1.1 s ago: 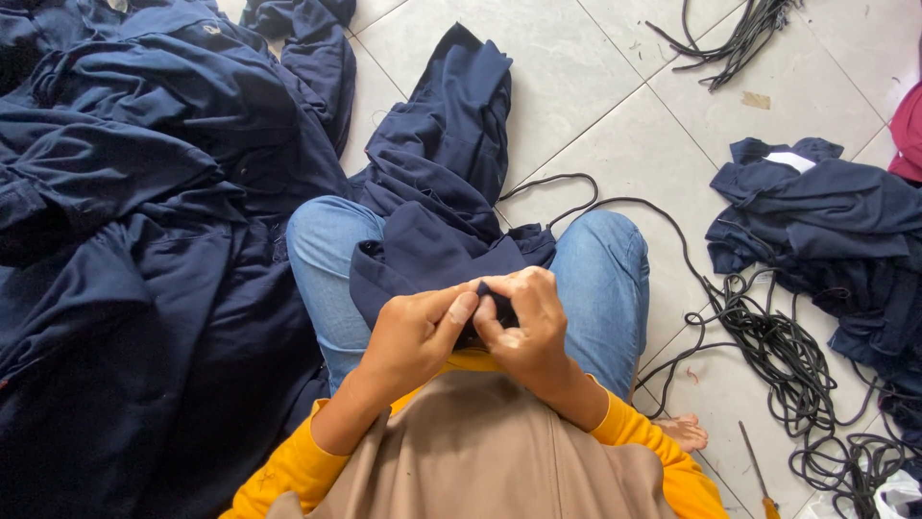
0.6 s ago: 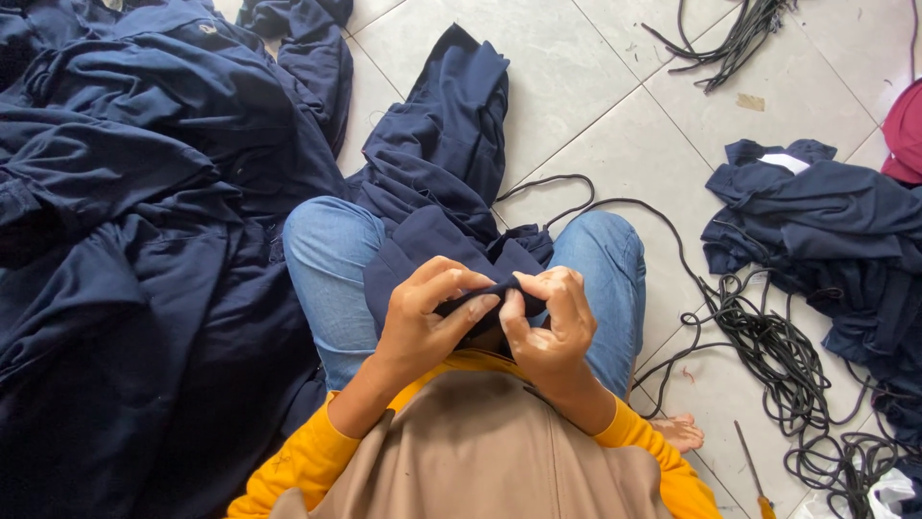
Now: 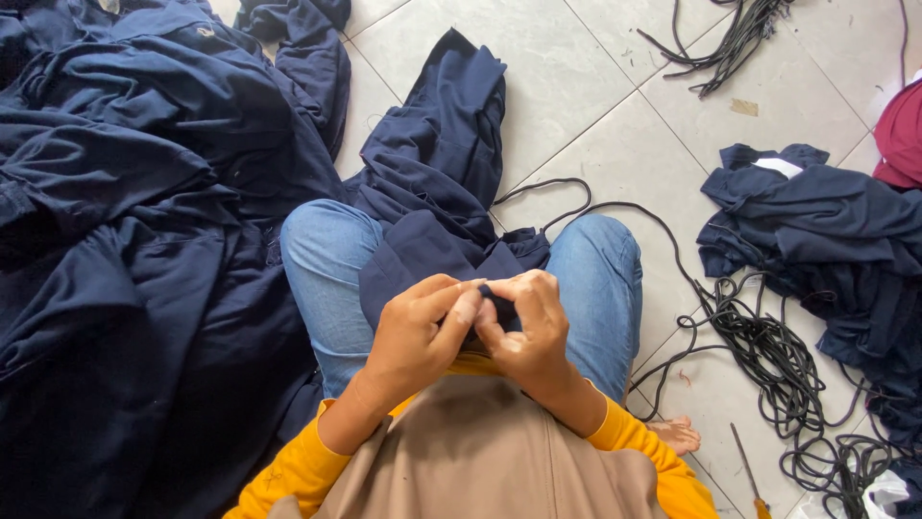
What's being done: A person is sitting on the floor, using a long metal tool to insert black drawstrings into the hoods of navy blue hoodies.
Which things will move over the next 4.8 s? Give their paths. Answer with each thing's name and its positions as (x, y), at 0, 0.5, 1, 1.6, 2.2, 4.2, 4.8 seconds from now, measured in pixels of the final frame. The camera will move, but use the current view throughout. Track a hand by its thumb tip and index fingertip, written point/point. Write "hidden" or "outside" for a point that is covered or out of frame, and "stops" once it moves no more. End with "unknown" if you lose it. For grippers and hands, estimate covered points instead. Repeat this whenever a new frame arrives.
navy blue hoodie: (429, 226) (431, 223) (441, 227) (470, 257) (416, 243) (389, 258) (423, 231)
left hand: (472, 296)/(480, 298) (465, 291)/(469, 296) (457, 294)/(459, 302) (481, 297)/(439, 282) (365, 273)/(372, 233) unknown
right hand: (483, 295)/(489, 288) (478, 302)/(482, 284) (462, 313)/(469, 296) (750, 323)/(754, 312) (517, 265)/(512, 258) (544, 331)/(558, 345) (467, 293)/(459, 278)

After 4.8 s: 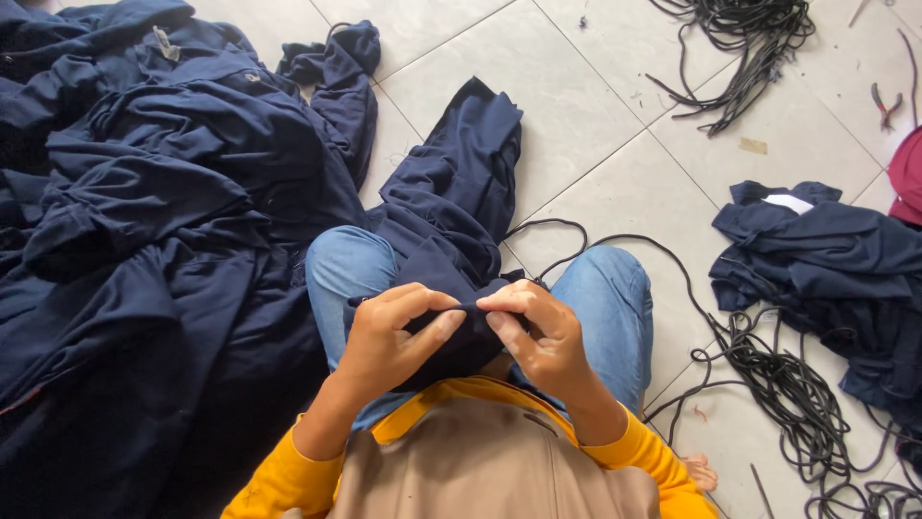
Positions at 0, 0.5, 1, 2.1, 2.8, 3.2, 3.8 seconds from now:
left hand: (456, 313)/(457, 303) (474, 315)/(482, 309) (481, 312)/(480, 304) (503, 340)/(505, 334) (491, 342)/(493, 333) (483, 340)/(483, 333) (288, 237)/(295, 243)
right hand: (485, 313)/(478, 298) (492, 304)/(492, 303) (501, 309)/(498, 309) (527, 329)/(526, 329) (507, 331)/(507, 330) (498, 340)/(498, 336) (484, 367)/(469, 351)

